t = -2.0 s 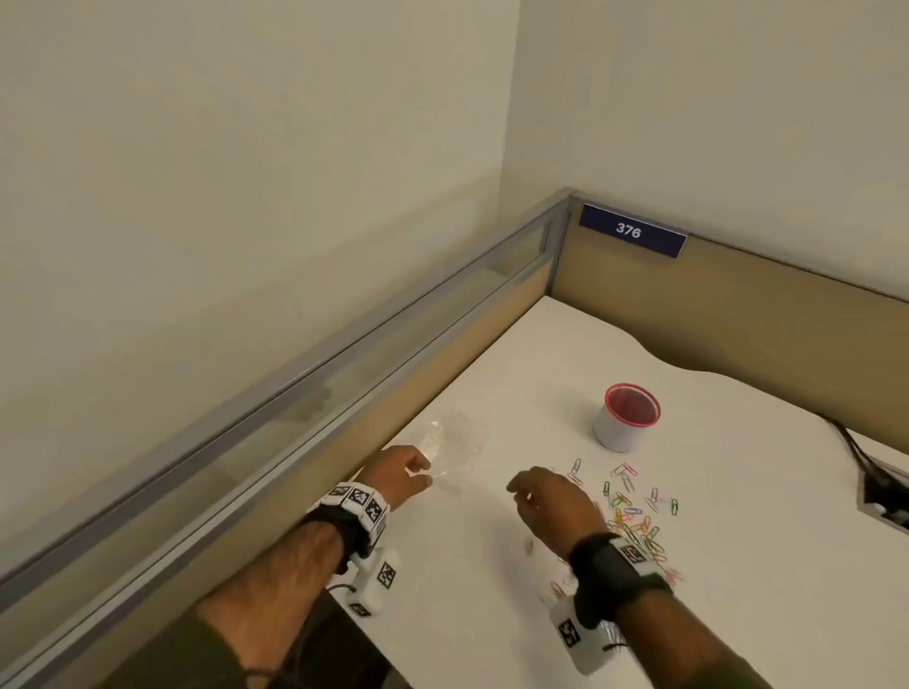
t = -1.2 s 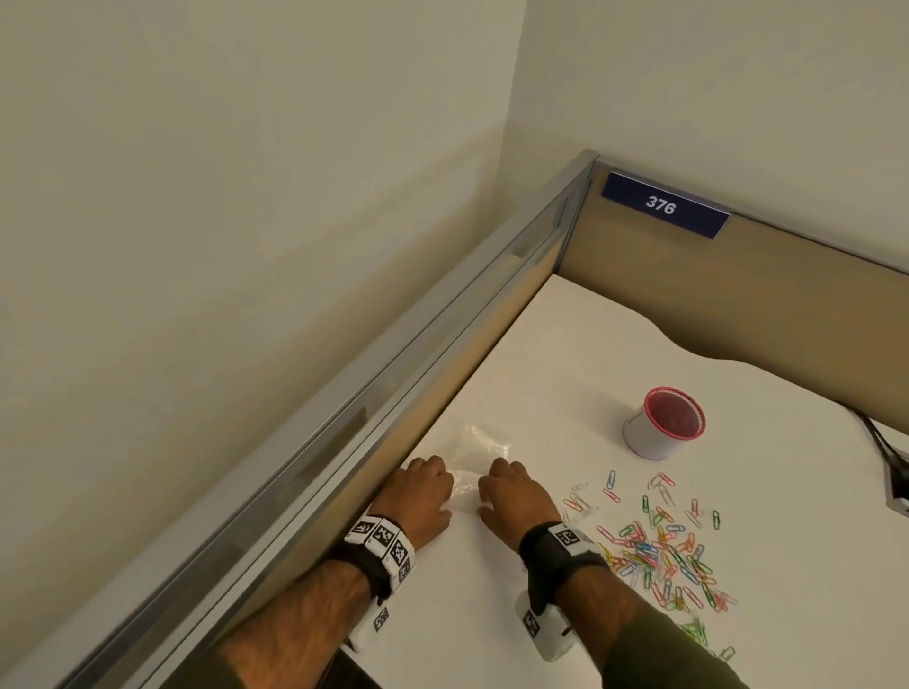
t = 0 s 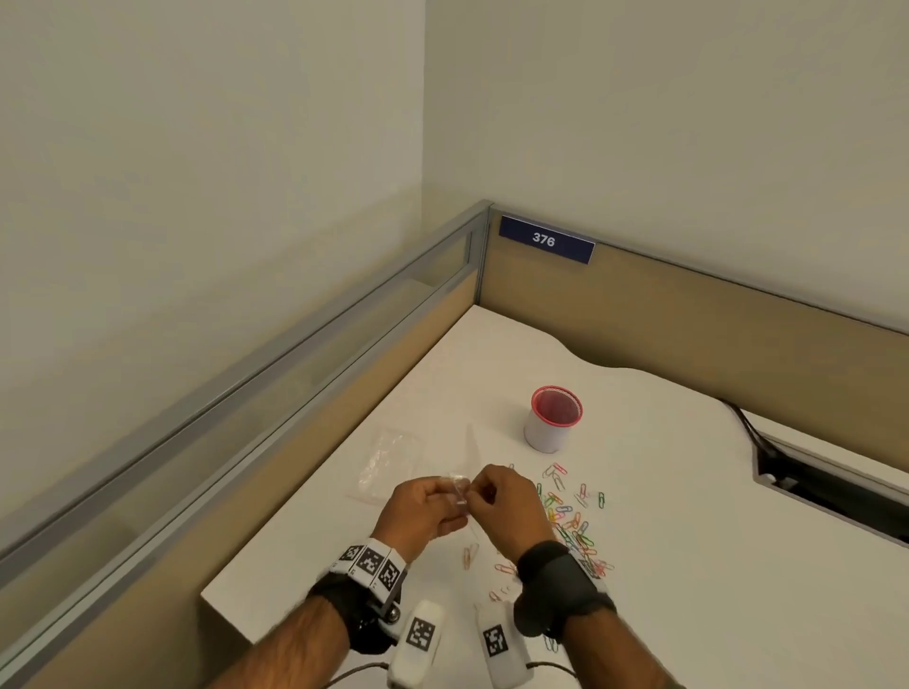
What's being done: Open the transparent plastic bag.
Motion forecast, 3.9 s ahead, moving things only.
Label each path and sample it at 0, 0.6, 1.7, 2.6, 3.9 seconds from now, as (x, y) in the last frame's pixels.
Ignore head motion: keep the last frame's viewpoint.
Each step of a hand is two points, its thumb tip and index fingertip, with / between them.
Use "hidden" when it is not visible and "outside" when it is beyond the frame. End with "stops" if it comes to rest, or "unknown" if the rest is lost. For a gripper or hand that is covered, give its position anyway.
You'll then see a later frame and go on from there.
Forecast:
left hand: (458, 493)/(469, 490) (467, 484)/(465, 488) (469, 485)/(456, 499) (436, 475)/(445, 480) (481, 493)/(476, 453)
right hand: (469, 487)/(470, 495) (470, 484)/(466, 485) (475, 487)/(479, 480) (521, 461)/(511, 459) (462, 465)/(461, 456)

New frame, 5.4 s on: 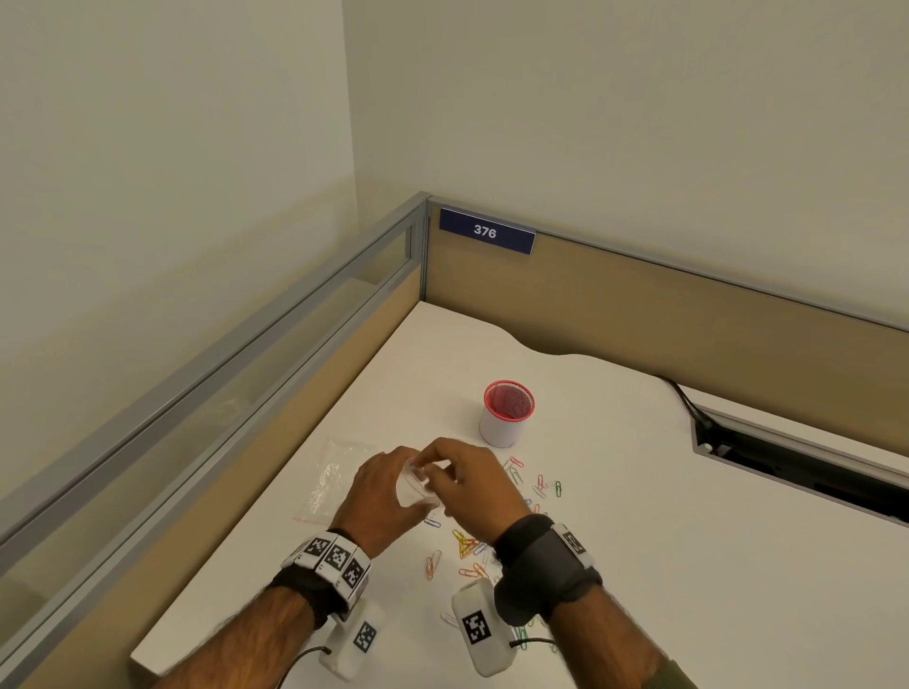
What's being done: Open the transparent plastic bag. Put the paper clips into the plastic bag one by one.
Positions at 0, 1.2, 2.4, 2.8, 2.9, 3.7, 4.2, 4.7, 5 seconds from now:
transparent plastic bag: (415, 486) (404, 470) (457, 488) (453, 491) (445, 491) (421, 473) (422, 477) (435, 482) (437, 482)
left hand: (434, 503)/(425, 467) (420, 490)/(405, 449) (476, 506)/(464, 469) (471, 508)/(458, 473) (460, 509)/(446, 471) (437, 489)/(418, 447) (439, 494)/(420, 451) (452, 499)/(432, 457) (453, 501)/(433, 457)
right hand: (427, 461)/(414, 461) (485, 526)/(492, 507) (474, 467)/(471, 461) (544, 440)/(532, 435) (560, 467)/(549, 459) (523, 491)/(507, 466) (523, 504)/(510, 484) (500, 511)/(502, 510) (521, 508)/(516, 513)

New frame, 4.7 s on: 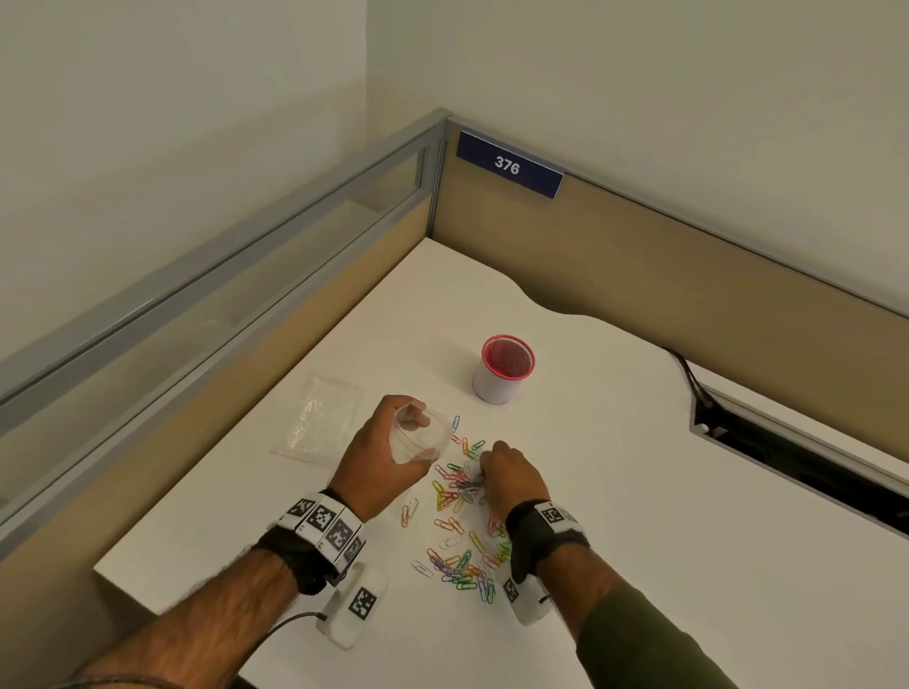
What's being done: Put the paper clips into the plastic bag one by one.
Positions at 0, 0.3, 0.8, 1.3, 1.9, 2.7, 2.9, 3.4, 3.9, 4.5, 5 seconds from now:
transparent plastic bag: (419, 436) (421, 435) (442, 434) (443, 434) (419, 431) (429, 436) (430, 436) (443, 441) (430, 442) (429, 452) (429, 452)
small pinch of paper clips: hidden hidden hidden hidden hidden hidden (503, 473) (450, 428) hidden hidden hidden
left hand: (436, 456)/(419, 409) (436, 458)/(420, 410) (459, 457)/(448, 414) (456, 455)/(444, 413) (434, 453)/(416, 411) (445, 458)/(430, 415) (446, 458)/(430, 415) (465, 457)/(453, 416) (444, 464)/(430, 421) (445, 473)/(431, 430) (446, 473)/(431, 431)
right hand: (484, 469)/(486, 468) (505, 469)/(500, 473) (462, 405)/(460, 409) (533, 426)/(523, 422) (502, 541)/(528, 513) (499, 493)/(494, 491) (514, 475)/(504, 475) (444, 416)/(444, 417) (546, 510)/(540, 498) (501, 565)/(512, 558) (538, 523)/(531, 516)

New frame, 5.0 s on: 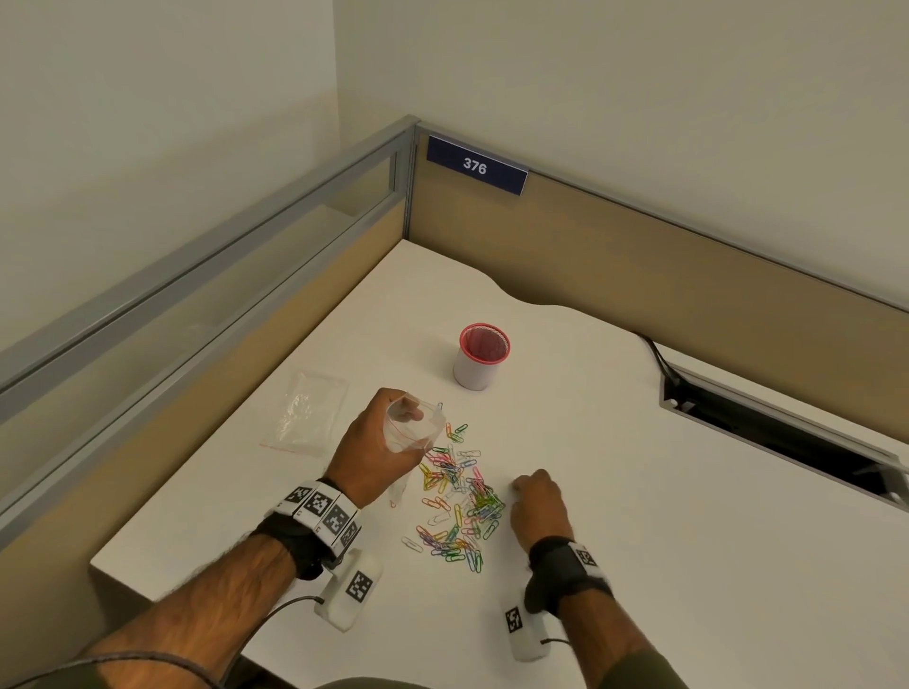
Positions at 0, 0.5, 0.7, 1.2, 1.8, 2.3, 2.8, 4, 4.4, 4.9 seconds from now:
transparent plastic bag: (412, 428) (419, 420) (420, 414) (430, 418) (413, 423) (378, 413) (378, 407) (401, 417) (423, 421) (422, 426)
small pinch of paper clips: hidden hidden hidden hidden hidden hidden hidden (492, 459) (449, 386) hidden
left hand: (429, 446)/(413, 408) (436, 438)/(419, 399) (438, 432)/(420, 394) (444, 439)/(430, 400) (427, 441)/(414, 403) (395, 433)/(380, 394) (397, 424)/(378, 388) (416, 438)/(402, 400) (441, 439)/(427, 401) (436, 444)/(422, 406)
right hand: (520, 495)/(513, 490) (475, 506)/(472, 489) (488, 489)/(484, 487) (484, 402)/(482, 398) (493, 394)/(487, 391) (473, 440)/(454, 413) (466, 472)/(452, 449) (498, 466)/(499, 465) (442, 390)/(441, 386) (499, 394)/(485, 390)

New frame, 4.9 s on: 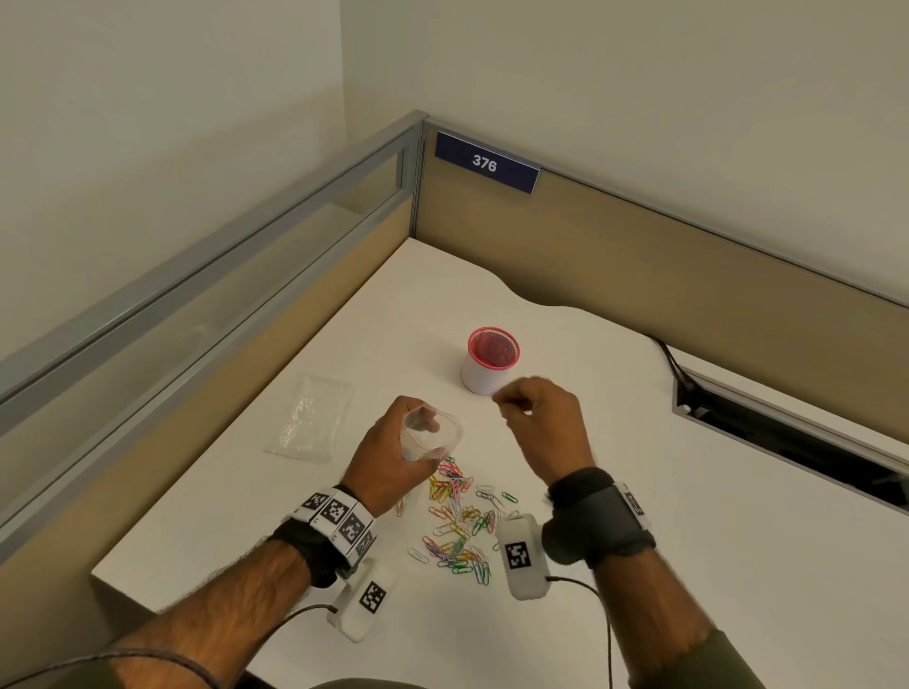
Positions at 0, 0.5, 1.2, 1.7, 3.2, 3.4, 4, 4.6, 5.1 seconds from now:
transparent plastic bag: (429, 436) (422, 438) (403, 429) (406, 430) (395, 424) (354, 406) (336, 392) (357, 405) (412, 429)
left hand: (444, 456)/(430, 416) (439, 458)/(425, 418) (421, 450)/(404, 409) (424, 451)/(407, 409) (414, 443)/(398, 406) (373, 422)/(355, 388) (355, 410)/(335, 376) (374, 423)/(358, 389) (446, 457)/(419, 401)
right hand: (509, 405)/(495, 401) (499, 498)/(489, 489) (462, 581)/(475, 513) (460, 504)/(458, 499) (468, 410)/(458, 408) (442, 440)/(429, 433) (425, 471)/(408, 458) (431, 466)/(419, 460) (427, 404)/(426, 412)

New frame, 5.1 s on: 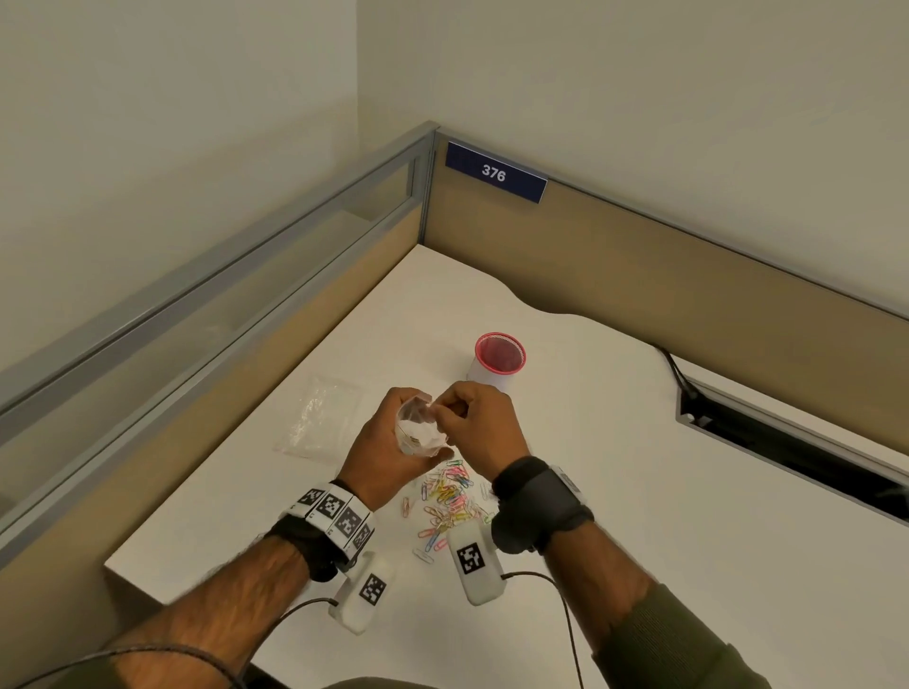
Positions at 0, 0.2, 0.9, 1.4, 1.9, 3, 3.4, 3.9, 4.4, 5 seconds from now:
transparent plastic bag: (420, 429) (428, 434) (402, 425) (400, 413) (400, 411) (424, 419) (411, 418) (403, 415) (400, 412) (418, 418)
left hand: (453, 457)/(428, 402) (466, 464)/(441, 411) (427, 439)/(409, 415) (425, 427)/(407, 402) (422, 426)/(405, 397) (444, 432)/(433, 405) (427, 433)/(417, 409) (422, 429)/(410, 406) (420, 427)/(407, 403) (435, 434)/(423, 409)
right hand: (436, 405)/(435, 413) (440, 403)/(441, 414) (470, 486)/(448, 458) (438, 495)/(423, 471) (455, 481)/(449, 480) (445, 395)/(436, 393) (486, 467)/(476, 454) (450, 537)/(460, 490) (474, 488)/(471, 485) (486, 436)/(488, 434)

